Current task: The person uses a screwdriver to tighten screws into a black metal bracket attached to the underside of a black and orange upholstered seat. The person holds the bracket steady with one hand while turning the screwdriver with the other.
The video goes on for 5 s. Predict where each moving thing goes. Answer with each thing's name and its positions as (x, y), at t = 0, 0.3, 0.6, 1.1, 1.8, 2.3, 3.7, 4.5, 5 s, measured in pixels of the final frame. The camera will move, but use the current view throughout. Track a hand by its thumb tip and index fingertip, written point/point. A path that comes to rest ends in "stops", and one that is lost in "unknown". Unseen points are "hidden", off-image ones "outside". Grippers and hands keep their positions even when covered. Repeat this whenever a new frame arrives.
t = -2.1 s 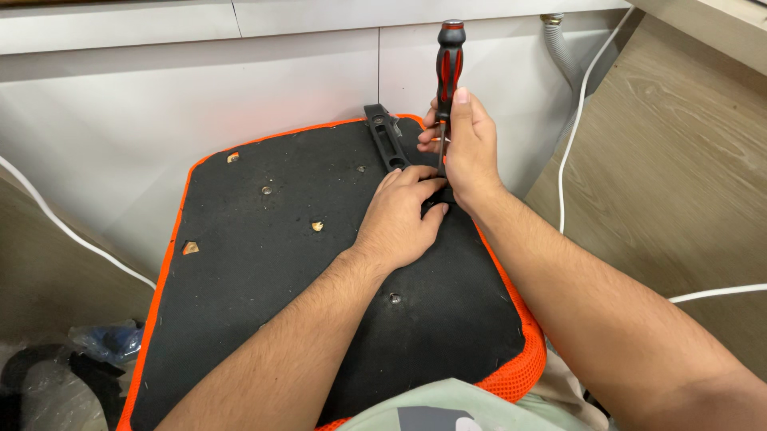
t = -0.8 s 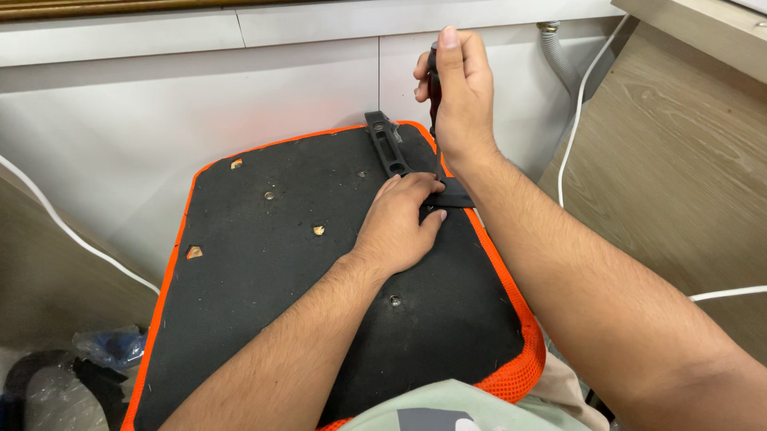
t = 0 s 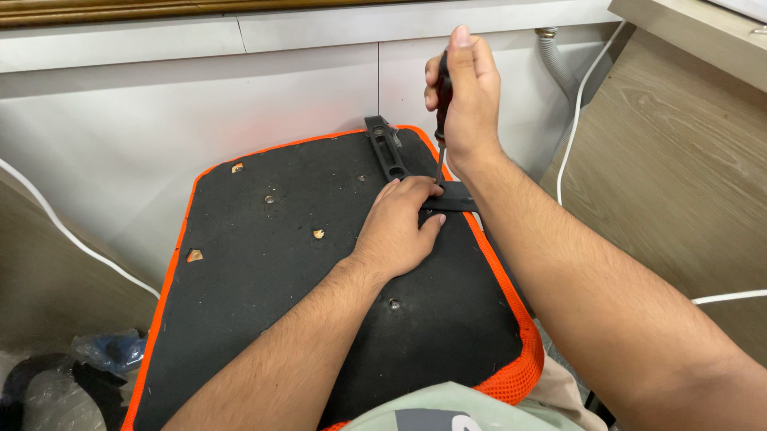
right hand: (466, 33)/(444, 66) (460, 33)/(438, 63) (467, 27)/(427, 65) (455, 41)/(441, 62) (466, 31)/(432, 64) (480, 27)/(437, 59) (465, 36)/(432, 59) (469, 40)/(440, 66) (456, 49)/(444, 64)

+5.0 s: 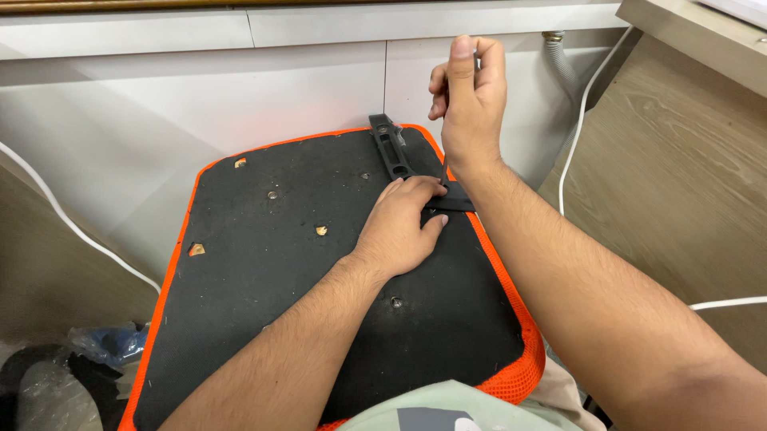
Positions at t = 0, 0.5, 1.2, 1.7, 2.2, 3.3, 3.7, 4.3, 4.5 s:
right hand: (467, 49)/(453, 64) (490, 38)/(448, 62) (481, 37)/(447, 61) (485, 37)/(444, 61) (468, 40)/(458, 55) (473, 36)/(451, 61) (466, 43)/(448, 66) (477, 26)/(429, 70) (464, 34)/(444, 67)

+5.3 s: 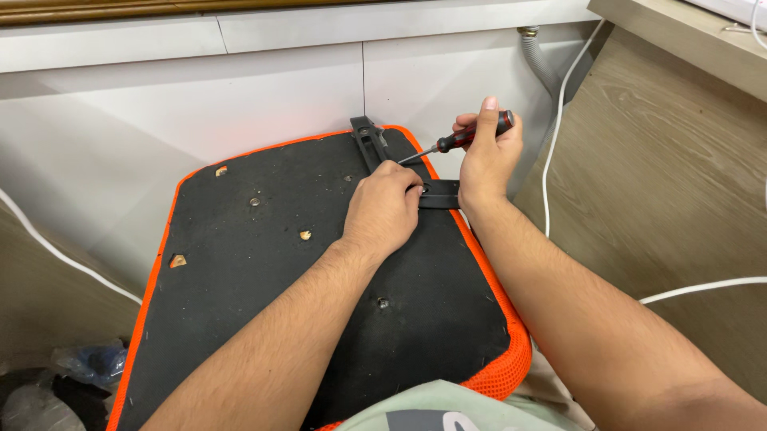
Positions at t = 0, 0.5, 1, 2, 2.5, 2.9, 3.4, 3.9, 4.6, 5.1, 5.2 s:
red and black screwdriver: (455, 140) (453, 142) (455, 141) (449, 134) (457, 103) (435, 108) (435, 109) (436, 113) (430, 114) (434, 116) (436, 116)
left hand: (417, 187)/(420, 189) (408, 191)/(408, 192) (427, 193)/(419, 190) (429, 188)/(417, 184) (421, 197)/(413, 176) (422, 198)/(418, 181) (423, 173)/(422, 172) stops
right hand: (493, 100)/(483, 112) (487, 106)/(478, 117) (488, 105)/(481, 117) (442, 125)/(471, 108) (453, 81)/(465, 57) (418, 101)/(429, 75) (426, 124)/(420, 116) (421, 140)/(418, 138) (417, 133)/(423, 126) (424, 130)/(423, 123) (426, 131)/(427, 124)

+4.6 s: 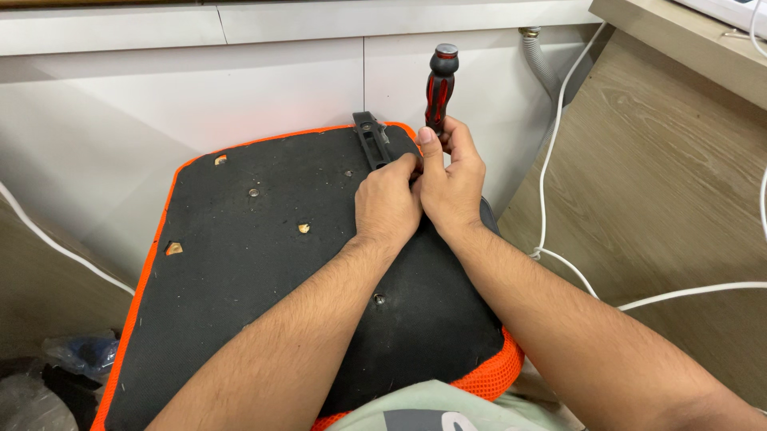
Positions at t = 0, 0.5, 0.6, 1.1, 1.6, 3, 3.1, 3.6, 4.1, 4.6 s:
red and black screwdriver: (436, 111) (441, 114) (443, 114) (454, 114) (446, 106) (428, 107) (429, 111) (444, 112) (429, 120) (431, 115)
right hand: (423, 131)/(429, 123) (430, 128)/(429, 120) (432, 128)/(433, 122) (434, 129)/(447, 120) (432, 107)/(436, 96) (445, 18)/(424, 56) (425, 22)/(412, 68) (472, 11)/(445, 56) (416, 35)/(427, 82) (423, 45)/(409, 65)

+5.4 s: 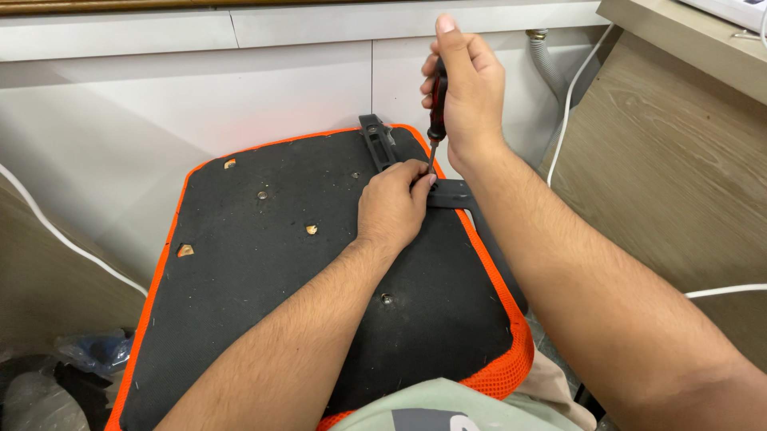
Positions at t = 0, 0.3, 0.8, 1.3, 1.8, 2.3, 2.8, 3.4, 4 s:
red and black screwdriver: (437, 113) (439, 116) (439, 124) (445, 116) (463, 128) (462, 130) (464, 130) (470, 131) (474, 130)
left hand: (432, 175)/(429, 176) (433, 176)/(430, 171) (437, 178)/(430, 178) (430, 183)/(428, 171) (428, 186)/(429, 178) (424, 183)/(431, 169) (431, 184)/(427, 171) (422, 180)/(437, 154) (434, 186)/(432, 164)
right hand: (447, 23)/(433, 55) (471, 26)/(429, 58) (461, 35)/(442, 73) (434, 45)/(436, 77) (453, 72)/(453, 105) (463, 57)/(457, 97) (462, 60)/(460, 101) (477, 54)/(468, 98) (478, 58)/(471, 99)

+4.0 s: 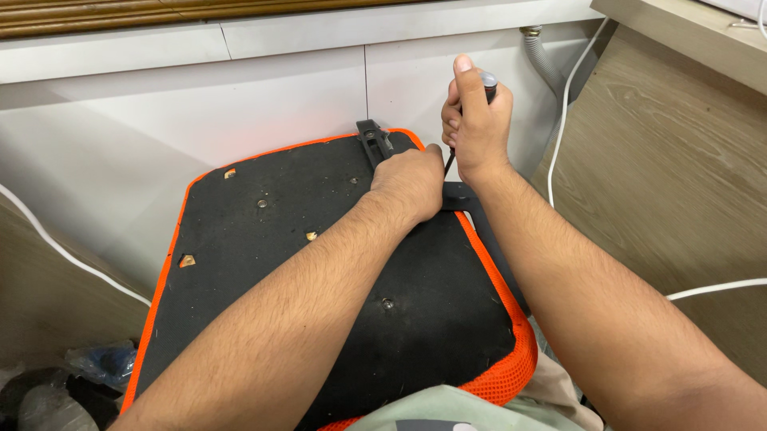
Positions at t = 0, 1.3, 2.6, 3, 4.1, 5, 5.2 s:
red and black screwdriver: (463, 134) (447, 144) (444, 116) (436, 125) (449, 128) (429, 119) (428, 114)
left hand: (426, 190)/(425, 168) (418, 223)/(420, 199) (419, 225)/(425, 195) (420, 227)/(424, 201) (427, 232)/(421, 194) (426, 233)/(409, 188) (427, 231)/(411, 187)
right hand: (462, 62)/(458, 103) (424, 123)/(426, 158) (420, 103)/(424, 136) (407, 114)/(414, 146) (438, 75)/(440, 95) (450, 50)/(435, 68) (464, 50)/(426, 78)

